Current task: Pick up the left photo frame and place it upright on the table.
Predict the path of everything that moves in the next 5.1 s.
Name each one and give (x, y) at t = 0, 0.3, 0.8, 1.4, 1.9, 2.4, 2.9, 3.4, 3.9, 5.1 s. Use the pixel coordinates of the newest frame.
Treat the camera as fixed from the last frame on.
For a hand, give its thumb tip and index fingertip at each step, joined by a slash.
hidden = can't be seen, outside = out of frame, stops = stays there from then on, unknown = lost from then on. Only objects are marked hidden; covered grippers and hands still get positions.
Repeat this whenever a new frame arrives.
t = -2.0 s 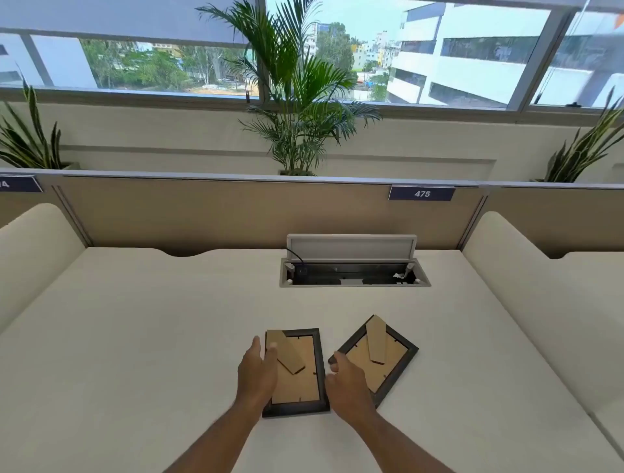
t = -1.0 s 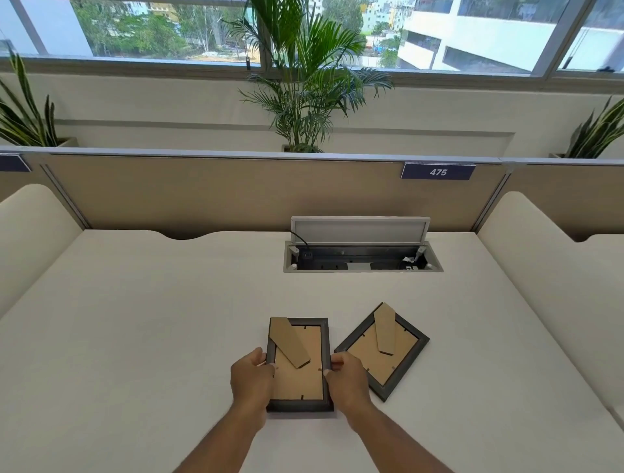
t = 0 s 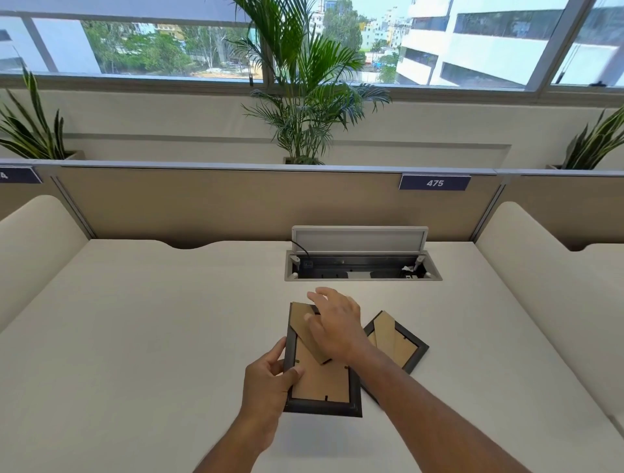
brown photo frame with floral picture: (325, 359) (320, 355) (308, 350) (303, 335) (302, 328) (288, 312) (260, 303) (233, 290) (233, 291) (229, 294)
left hand: (300, 363)/(286, 335) (295, 359)/(281, 335) (286, 359)/(275, 334) (279, 349)/(275, 325) (268, 343)/(274, 333) (244, 316)/(258, 325) (229, 328)/(234, 318) (205, 314)/(210, 306) (204, 314)/(209, 306) (223, 346)/(220, 335)
right hand: (309, 311)/(307, 292) (307, 312)/(302, 295) (314, 296)/(311, 283) (350, 288)/(335, 309) (328, 310)/(322, 323) (316, 333)/(312, 320) (287, 322)/(285, 307) (265, 306)/(258, 297) (262, 307)/(256, 299) (285, 329)/(294, 318)

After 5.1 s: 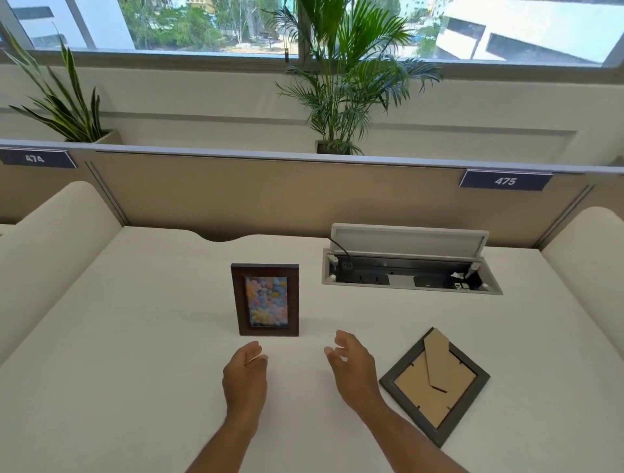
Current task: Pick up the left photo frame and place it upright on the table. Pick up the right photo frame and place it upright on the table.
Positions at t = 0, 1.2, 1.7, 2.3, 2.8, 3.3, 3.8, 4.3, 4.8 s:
black photo frame with birthday picture: (435, 384) (441, 387) (433, 374) (408, 354) (391, 358) (388, 358) (385, 347) (399, 348) (399, 340)
left hand: (260, 359)/(256, 344) (401, 378)/(406, 382) (401, 377)/(406, 362) (379, 361)/(379, 342) (360, 367)/(359, 345) (352, 364)/(351, 343) (349, 359)/(352, 338) (354, 370)/(365, 353) (342, 332)/(345, 321)
right hand: (329, 347)/(337, 332) (464, 406)/(467, 414) (469, 394)/(465, 380) (423, 315)/(424, 291) (398, 330)/(409, 288) (403, 333)/(402, 308) (457, 309)/(439, 330) (445, 323)/(421, 345) (434, 362)/(421, 348)

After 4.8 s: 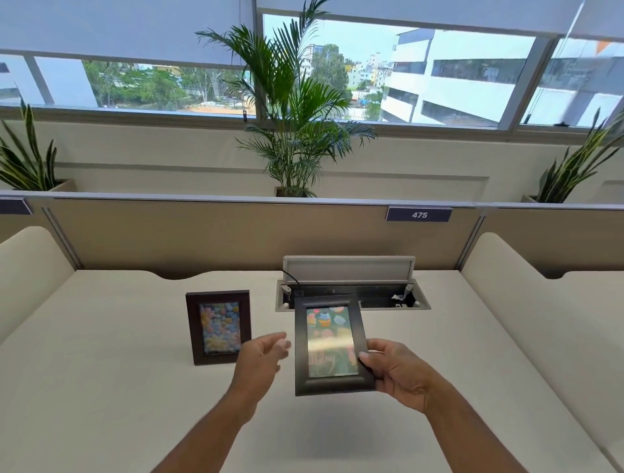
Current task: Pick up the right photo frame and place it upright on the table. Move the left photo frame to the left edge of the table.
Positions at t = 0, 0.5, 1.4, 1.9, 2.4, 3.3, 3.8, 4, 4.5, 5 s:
brown photo frame with floral picture: (219, 327) (219, 327) (219, 327) (219, 327) (219, 327) (222, 327) (211, 323) (184, 316) (122, 297) (103, 292)
black photo frame with birthday picture: (331, 343) (315, 329) (302, 319) stops
left hand: (283, 342)/(287, 334) (284, 350)/(291, 339) (276, 337)/(280, 326) (276, 344)/(272, 331) (255, 374)/(246, 359) (195, 362)/(181, 343) (189, 363)/(182, 339) (165, 356)/(157, 334) (115, 342)/(102, 318) (98, 338)/(82, 314)
right hand: (359, 359)/(351, 350) (346, 349)/(334, 329) (325, 341)/(329, 316) (323, 353)/(338, 327) (319, 384)/(334, 361) (242, 361)/(253, 338) (224, 361)/(239, 332) (198, 350)/(212, 322) (141, 327)/(150, 305) (125, 322)/(138, 296)

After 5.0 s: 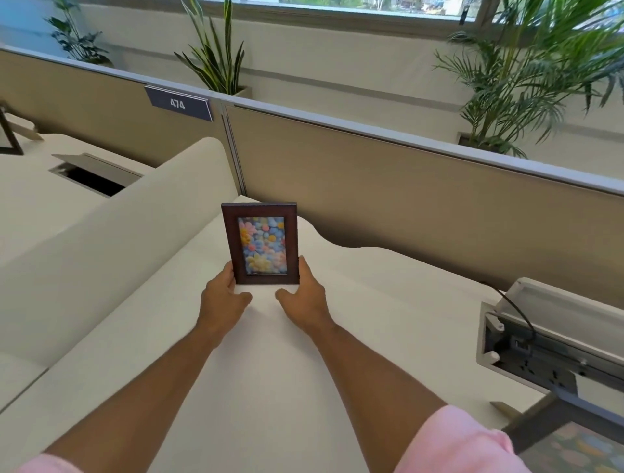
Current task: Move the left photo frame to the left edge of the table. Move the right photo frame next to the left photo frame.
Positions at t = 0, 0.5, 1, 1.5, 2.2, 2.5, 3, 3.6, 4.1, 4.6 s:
black photo frame with birthday picture: (575, 449) (575, 449) (575, 449) (575, 449) (575, 449) (560, 445) (538, 428) (413, 321) (358, 264) (340, 245)
left hand: (247, 298)/(237, 261) (248, 305)/(224, 284) (291, 364)/(272, 336) (406, 421)/(392, 372) (495, 459)/(483, 403) outside/(483, 424) outside/(491, 424) (375, 380)/(378, 327) (327, 314)/(328, 275) (315, 299)/(304, 261)
right hand: (277, 292)/(296, 260) (294, 306)/(318, 279) (341, 397)/(362, 353) outside/(531, 444) outside outside outside (438, 378)/(458, 347) (376, 313)/(387, 282) (356, 289)/(376, 259)

